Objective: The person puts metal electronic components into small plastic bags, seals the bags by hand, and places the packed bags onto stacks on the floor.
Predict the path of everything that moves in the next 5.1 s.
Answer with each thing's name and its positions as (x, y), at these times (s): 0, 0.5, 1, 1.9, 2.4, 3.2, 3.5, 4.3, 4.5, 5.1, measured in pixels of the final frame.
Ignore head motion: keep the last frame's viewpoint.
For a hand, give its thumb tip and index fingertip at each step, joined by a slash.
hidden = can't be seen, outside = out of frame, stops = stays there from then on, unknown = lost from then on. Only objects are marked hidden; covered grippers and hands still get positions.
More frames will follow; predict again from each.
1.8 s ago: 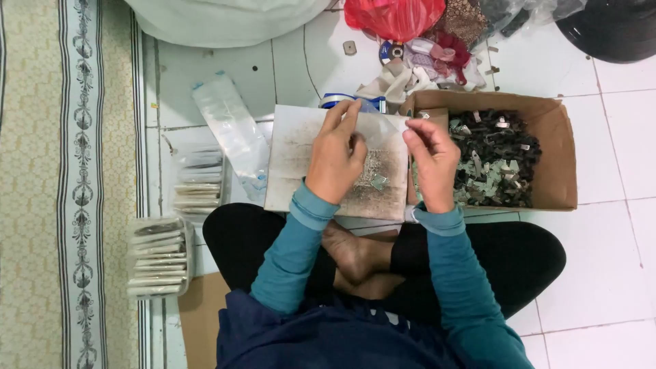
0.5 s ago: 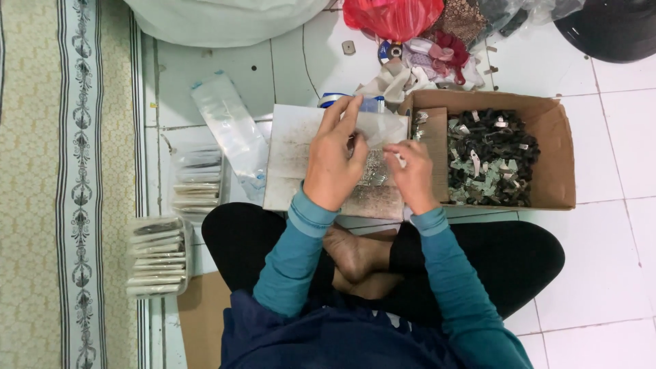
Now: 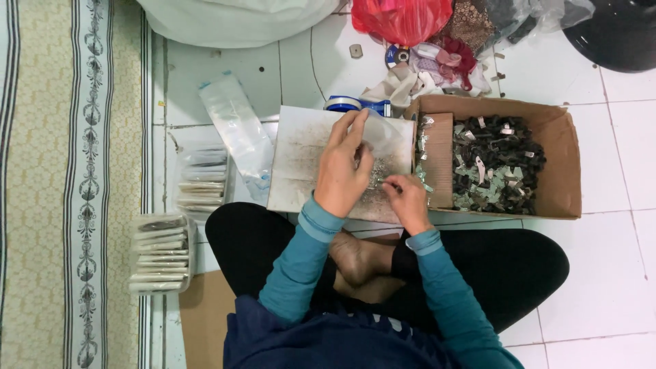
small clear plastic bag: (383, 133) (384, 142) (385, 132) (386, 138) (385, 133) (387, 137) (382, 137) (389, 136) (385, 138) (365, 136)
small metal clip: (383, 183) (391, 130) hidden hidden hidden hidden hidden hidden hidden hidden
small metal clip: hidden hidden hidden hidden hidden (416, 137) (396, 116) hidden hidden hidden
small metal clip: hidden hidden hidden hidden hidden hidden hidden (395, 176) (410, 143) hidden
left hand: (362, 147)/(365, 108) (376, 154)/(378, 116) (364, 141)/(366, 100) (373, 156)/(375, 119) (362, 140)/(365, 97) (364, 149)/(365, 114) (362, 149)/(362, 111) (361, 144)/(361, 105) (360, 144)/(361, 105) (347, 142)/(346, 104)
right hand: (382, 186)/(386, 181) (392, 133)/(396, 121) (378, 177)/(381, 171) (406, 137)/(404, 124) (376, 180)/(378, 171) (425, 138)/(420, 132) (405, 121)/(403, 113) (389, 174)/(391, 174) (413, 142)/(413, 138) (358, 165)/(359, 136)

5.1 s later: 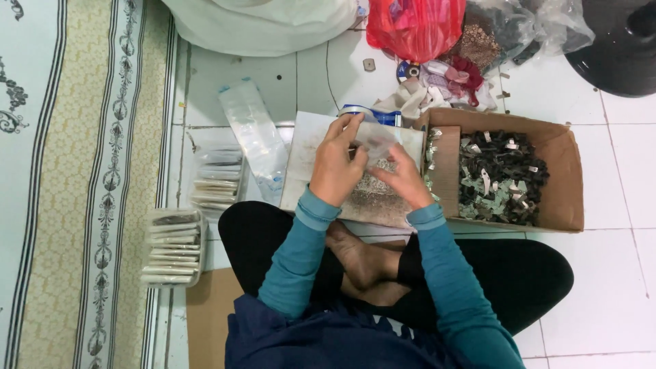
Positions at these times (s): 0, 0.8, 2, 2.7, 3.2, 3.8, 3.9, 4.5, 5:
small clear plastic bag: (376, 139) (344, 145) (373, 192) (371, 204) (369, 188) (362, 184) (361, 183) (361, 182) (363, 178)
left hand: (359, 145)/(360, 110) (290, 183)/(285, 163) (361, 187)/(370, 179) (367, 189)/(372, 178) (352, 196)/(360, 185) (342, 199)/(338, 176) (346, 195)/(346, 173) (365, 216)/(364, 188) (361, 206)/(364, 191)
right hand: (368, 169)/(369, 142) (375, 115)/(374, 112) (397, 214)/(378, 219) (383, 235)/(373, 234) (387, 212)/(382, 207) (374, 189)/(373, 173) (374, 188)/(368, 179) (373, 187)/(367, 177) (371, 190)/(370, 183)

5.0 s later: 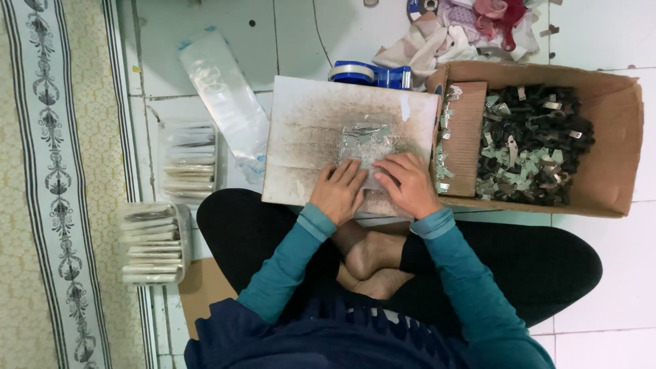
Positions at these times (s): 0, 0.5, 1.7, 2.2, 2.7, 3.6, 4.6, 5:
left hand: (363, 187)/(368, 167) (355, 165)/(355, 156) (363, 164)/(366, 155) (363, 165)/(362, 159) (335, 156)/(342, 142) (358, 150)/(365, 146) (358, 187)/(358, 180) (357, 170)/(351, 164)
right hand: (374, 173)/(374, 162) (377, 166)/(379, 159) (377, 160)/(373, 149) (372, 170)/(378, 160) (384, 171)/(384, 170) (358, 211)/(355, 176) (367, 192)/(370, 172) (377, 166)/(378, 158)

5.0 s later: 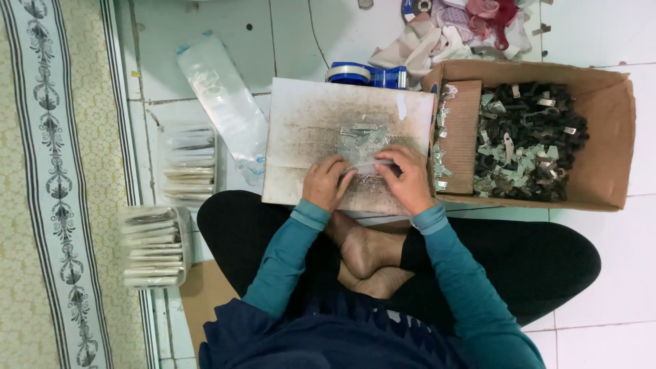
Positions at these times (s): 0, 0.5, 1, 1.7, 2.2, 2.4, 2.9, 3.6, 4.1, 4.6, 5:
left hand: (355, 171)/(349, 165) (349, 156)/(342, 158) (347, 150)/(343, 146) (365, 162)/(369, 155) (359, 161)/(358, 157) (358, 160)/(354, 159) (350, 153)/(338, 158) (355, 158)/(353, 151) (350, 148)/(337, 151) (366, 154)/(366, 147) (382, 170)/(377, 147)
right hand: (375, 166)/(376, 158) (379, 162)/(386, 155) (382, 161)/(375, 152) (383, 161)/(377, 150) (376, 166)/(379, 157) (379, 162)/(382, 157) (383, 156)/(390, 155) (383, 161)/(385, 152) (386, 149)/(392, 149) (386, 148)/(398, 150) (384, 148)/(398, 147)

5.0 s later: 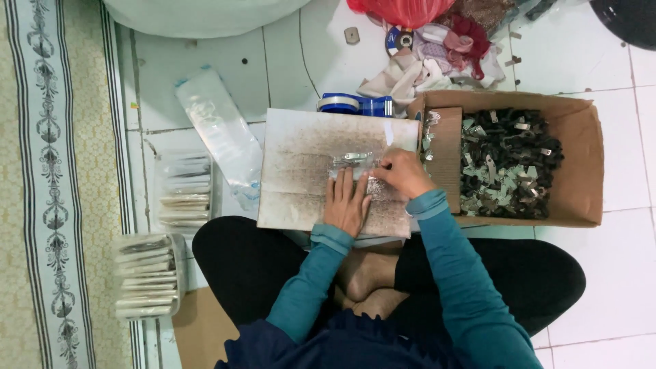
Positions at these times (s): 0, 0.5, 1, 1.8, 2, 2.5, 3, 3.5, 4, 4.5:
right hand: (372, 173)/(385, 171) (378, 108)/(379, 102) (379, 107)/(384, 106) (393, 99)/(393, 102) (396, 93)/(401, 96) (399, 96)/(401, 90) (401, 88)/(401, 86) (400, 92)/(400, 83) (366, 156)/(351, 142) (358, 154)/(343, 138)

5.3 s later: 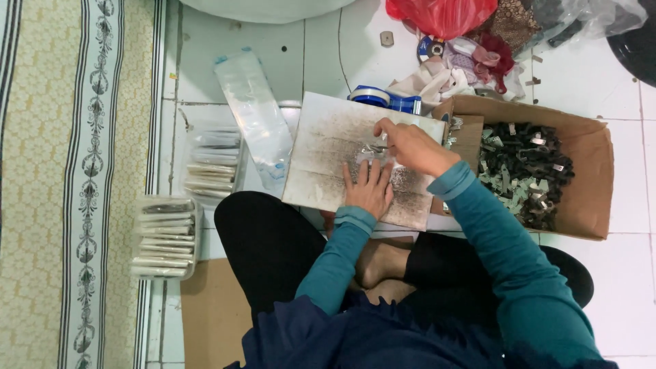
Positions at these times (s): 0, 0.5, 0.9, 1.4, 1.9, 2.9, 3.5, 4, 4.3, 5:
small clear plastic bag: (373, 156) (368, 156) (367, 155) (379, 154) (381, 149) (230, 132) (235, 142) (234, 137) (231, 135) hidden
left hand: (390, 181)/(390, 162) (390, 181)/(387, 166) (390, 181)/(387, 166) (386, 180)/(388, 159) (382, 164)/(384, 157) (242, 159)/(243, 150) (250, 159)/(247, 160) (247, 164)/(230, 142) (255, 155)/(241, 135) (439, 192)/(450, 172)
right hand: (393, 153)/(380, 134) (383, 153)/(366, 136) (381, 149)/(369, 129) (401, 137)/(411, 113) (387, 166)/(387, 158) (240, 135)/(242, 137) (241, 148)/(242, 145) (241, 149)/(239, 141) (255, 140)/(251, 123) (499, 189)/(500, 176)

